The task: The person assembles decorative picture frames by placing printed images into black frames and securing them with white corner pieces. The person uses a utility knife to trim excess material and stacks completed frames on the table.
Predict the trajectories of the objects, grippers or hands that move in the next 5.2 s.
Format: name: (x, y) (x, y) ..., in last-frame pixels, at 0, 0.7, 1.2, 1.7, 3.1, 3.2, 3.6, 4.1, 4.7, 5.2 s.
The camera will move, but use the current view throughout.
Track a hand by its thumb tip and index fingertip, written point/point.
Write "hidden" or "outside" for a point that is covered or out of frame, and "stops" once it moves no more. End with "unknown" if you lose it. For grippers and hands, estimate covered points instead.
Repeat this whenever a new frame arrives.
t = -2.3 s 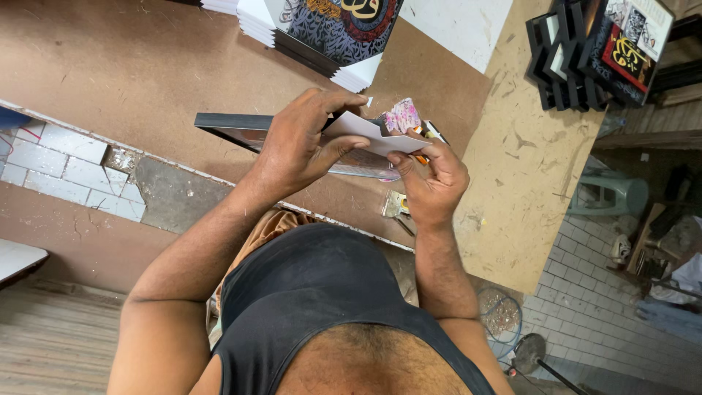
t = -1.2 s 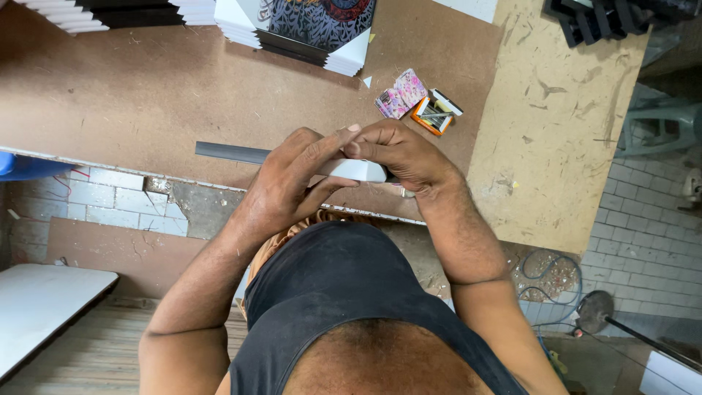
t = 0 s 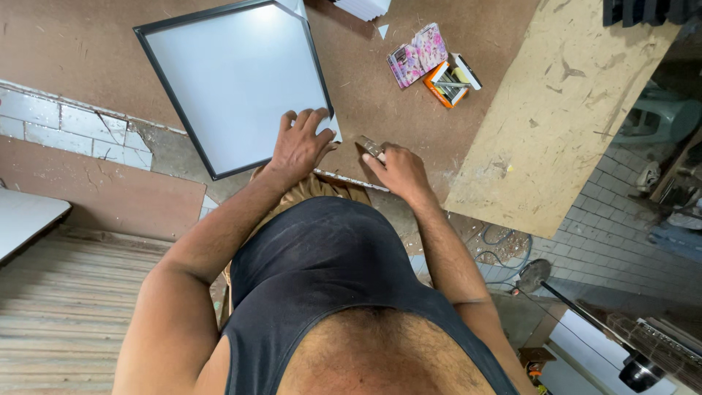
black picture frame with grey calligraphy and red circle: (236, 88) (237, 95) (249, 98) (260, 175) (249, 131) (251, 134) (267, 135) (247, 89) (235, 79) (237, 86)
metal staple gun with yellow handle: (371, 149) (342, 163) (400, 183) (400, 183) (400, 183) (400, 183) (399, 159) (399, 146) (371, 141) (338, 140)
white paper corner piece: (332, 132) (334, 135) (342, 143) (393, 169) hidden hidden hidden (338, 32) outside (290, 1)
white paper corner piece: hidden hidden hidden (418, 57) (336, 122) (340, 137) (355, 165) (339, 131) (328, 125) (330, 126)
left hand: (331, 148)/(329, 136) (332, 155)/(329, 139) (225, 183)/(228, 180) (289, 191)/(294, 169) (338, 155)/(329, 130) (335, 165)/(326, 141) (346, 186)/(359, 134) (327, 156)/(324, 136) (328, 143)/(322, 134) (332, 147)/(322, 138)
right hand: (366, 158)/(383, 162) (344, 157)/(362, 155) (398, 102)/(422, 97) (419, 73)/(424, 69) (363, 146)/(380, 121) (359, 159)/(376, 125) (351, 138)/(338, 144) (386, 151)/(404, 135) (366, 153)/(383, 154) (341, 151)/(357, 153)

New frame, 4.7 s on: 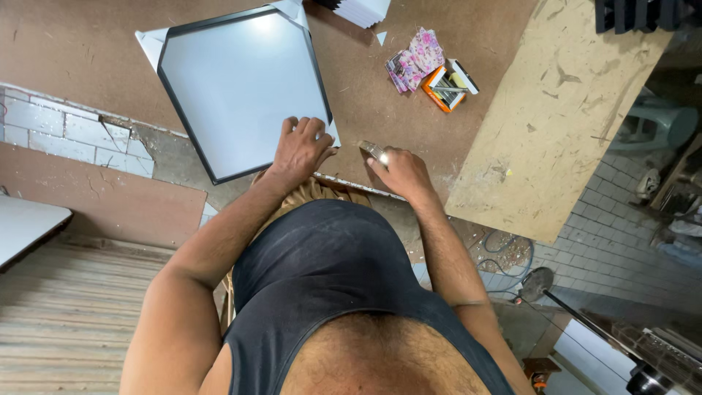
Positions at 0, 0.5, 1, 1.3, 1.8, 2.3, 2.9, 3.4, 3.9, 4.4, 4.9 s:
black picture frame with grey calligraphy and red circle: (244, 92) (245, 99) (256, 97) (264, 98) (305, 175) (294, 141) (290, 135) (296, 135) (246, 106) (247, 91) (249, 100)
metal staple gun with yellow handle: (374, 153) (343, 154) (382, 163) (420, 189) (420, 189) (420, 189) (420, 189) (420, 189) (382, 146) (377, 149) (356, 151)
white paper corner piece: (291, 10) (296, 18) (303, 16) (316, 22) hidden hidden hidden hidden (230, 75) (151, 51) (160, 59)
white paper corner piece: (332, 135) (334, 136) (339, 143) (349, 147) (431, 183) hidden hidden hidden (363, 74) (285, 8) (293, 18)
white paper corner piece: hidden hidden hidden hidden (441, 69) (391, 129) (360, 118) (367, 153) (341, 113) (333, 129) (339, 138)
left hand: (333, 153)/(326, 144) (336, 156)/(326, 148) (298, 176)/(286, 159) (236, 179)/(239, 178) (295, 189)/(311, 166) (369, 167)/(357, 103) (358, 157)/(350, 130) (358, 171)/(362, 125) (332, 139)/(327, 108) (336, 143)/(332, 134) (342, 153)/(334, 142)
right hand: (369, 162)/(386, 162) (345, 160)/(361, 162) (368, 166)/(394, 161) (407, 119)/(427, 117) (449, 78)/(451, 78) (415, 148)/(440, 129) (394, 150)/(406, 136) (367, 126)/(353, 136) (378, 117)/(389, 113) (375, 158)/(391, 153) (351, 161)/(370, 159)

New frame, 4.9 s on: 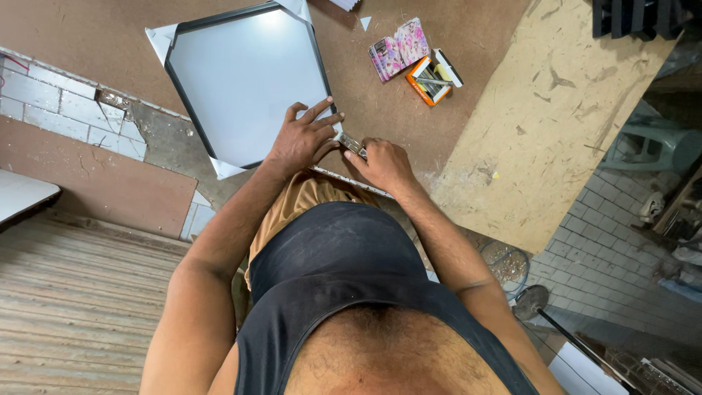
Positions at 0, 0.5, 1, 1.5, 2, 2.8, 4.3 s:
black picture frame with grey calligraphy and red circle: (248, 88) (249, 92) (256, 87) (365, 66) (383, 62) outside outside
metal staple gun with yellow handle: (353, 146) (352, 149) (400, 151) hidden hidden (433, 159) (433, 159)
white paper corner piece: (160, 41) (162, 46) (164, 56) (247, 151) (265, 82) outside hidden
white paper corner piece: (296, 8) (296, 10) (294, 8) (416, 197) (406, 170) (427, 3) hidden
white paper corner piece: (337, 132) (337, 134) (344, 123) (521, 10) (496, 13) outside hidden
left hand: (338, 146)/(331, 136) (337, 154)/(330, 140) (263, 171)/(254, 163) (256, 83)/(253, 62) (294, 78)/(282, 21) outside (339, 131)/(315, 112)
right hand: (347, 155)/(368, 155) (345, 155)/(362, 156) (391, 153)/(412, 144) (451, 146)/(438, 112) (450, 114)/(441, 98) (402, 15)/outside (624, 118)/(614, 110)

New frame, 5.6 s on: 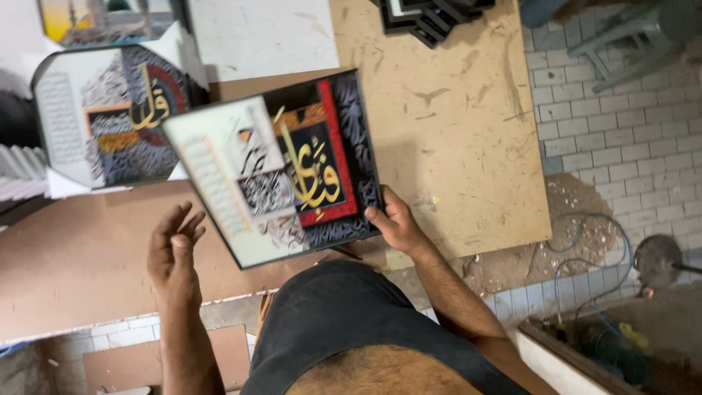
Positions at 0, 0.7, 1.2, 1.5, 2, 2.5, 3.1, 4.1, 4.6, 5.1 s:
black picture frame with gold calligraphy and red square: (280, 170) (48, 320) (9, 329) (23, 336) (15, 340) (24, 336) (23, 369) (142, 285) (74, 318) (95, 330)
metal staple gun with yellow handle: (340, 216) (340, 216) (340, 216) (340, 216) (340, 216) (340, 216) (340, 216) (285, 234) (282, 236) (252, 256)
white paper corner piece: hidden (242, 152) (209, 163) (179, 223) (136, 283) (141, 287) (170, 310) (184, 277) (203, 263) (218, 266)
white paper corner piece: hidden hidden (196, 155) (142, 207) stops
left hand: (173, 242)/(173, 214) (71, 315)/(49, 302) (90, 300)/(60, 282) (114, 299)/(83, 281) (120, 322)/(80, 290) (135, 296)/(100, 301) (162, 320)/(138, 320) (199, 260)/(186, 251) (213, 273)/(208, 271) (227, 279)/(221, 275)
right hand: (365, 210)/(360, 197) (238, 182)/(247, 163) (218, 171)/(219, 167) (197, 246)/(207, 234) (185, 279)/(183, 269) (183, 280)/(173, 273) (178, 303)/(179, 294) (264, 253)/(268, 237) (279, 262)/(275, 238) (240, 272)/(260, 254)

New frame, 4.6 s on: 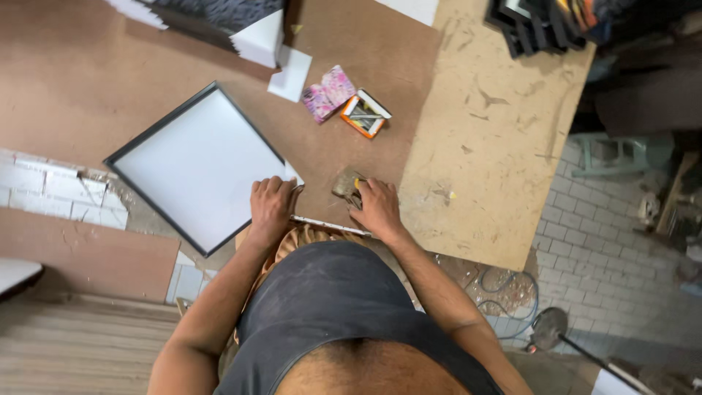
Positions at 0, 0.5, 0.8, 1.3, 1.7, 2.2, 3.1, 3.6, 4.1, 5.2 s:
black picture frame with gold calligraphy and red square: (204, 168) (204, 185) (208, 190) (219, 185) (202, 196) (184, 223) (171, 197) (180, 201) (196, 196) (183, 162)
metal staple gun with yellow handle: (351, 187) (325, 193) (319, 196) (350, 189) (346, 200) (346, 200) (346, 200) (346, 200) (346, 200) (305, 191)
white paper corner piece: (293, 176) (300, 185) (300, 185) (306, 191) (303, 180) (295, 211) hidden hidden hidden (218, 84)
white paper corner piece: hidden hidden hidden hidden (329, 104) (360, 110) (263, 184) (250, 195) (258, 206) (278, 178)
left hand: (298, 189)/(294, 185) (304, 202)/(296, 195) (308, 201)/(299, 196) (268, 242)/(257, 229) (195, 279)/(193, 273) (226, 226)/(212, 199) (247, 188)/(210, 176) (240, 216)/(228, 195) (241, 221)/(244, 189) (280, 194)/(273, 186)
right hand: (352, 210)/(359, 186) (322, 202)/(341, 194) (317, 203)/(333, 197) (344, 193)/(363, 185) (317, 122)/(333, 115) (372, 121)/(374, 119) (299, 186)/(303, 172) (277, 211)/(282, 184) (251, 177)/(251, 193) (299, 200)/(321, 198)

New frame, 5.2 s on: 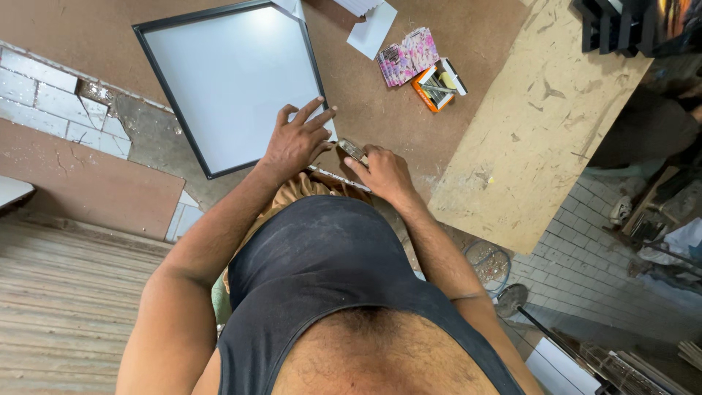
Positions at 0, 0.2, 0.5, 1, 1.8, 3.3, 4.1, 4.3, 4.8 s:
black picture frame with gold calligraphy and red square: (234, 90) (232, 91) (234, 88) (247, 86) (298, 155) (260, 119) (276, 110) (241, 82) (237, 82)
metal staple gun with yellow handle: (353, 151) (345, 150) (346, 149) (401, 160) (423, 168) (423, 168) (423, 168) (389, 149) (377, 151)
white paper corner piece: (292, 8) (292, 11) (293, 6) (299, 9) hidden hidden hidden (190, 25) (142, 34)
white paper corner piece: (330, 132) (330, 133) (332, 130) (335, 136) (415, 163) (395, 149) (344, 59) (334, 42) outside
white paper corner piece: hidden hidden hidden hidden (402, 68) (324, 122) (335, 116) (334, 124) (329, 126)
left hand: (328, 150)/(323, 139) (329, 150)/(322, 140) (331, 150)/(325, 142) (264, 174)/(254, 159) (282, 152)/(285, 129) (319, 140)/(310, 120) (326, 138)/(330, 103) (327, 147)/(324, 124) (328, 143)/(323, 133)
right hand: (348, 160)/(367, 162) (339, 159)/(358, 159) (340, 152)/(357, 155) (377, 162)/(401, 161) (401, 78)/(402, 78) (349, 145)/(368, 109) (382, 105)/(381, 112) (376, 155)/(393, 139) (375, 162)/(386, 157)

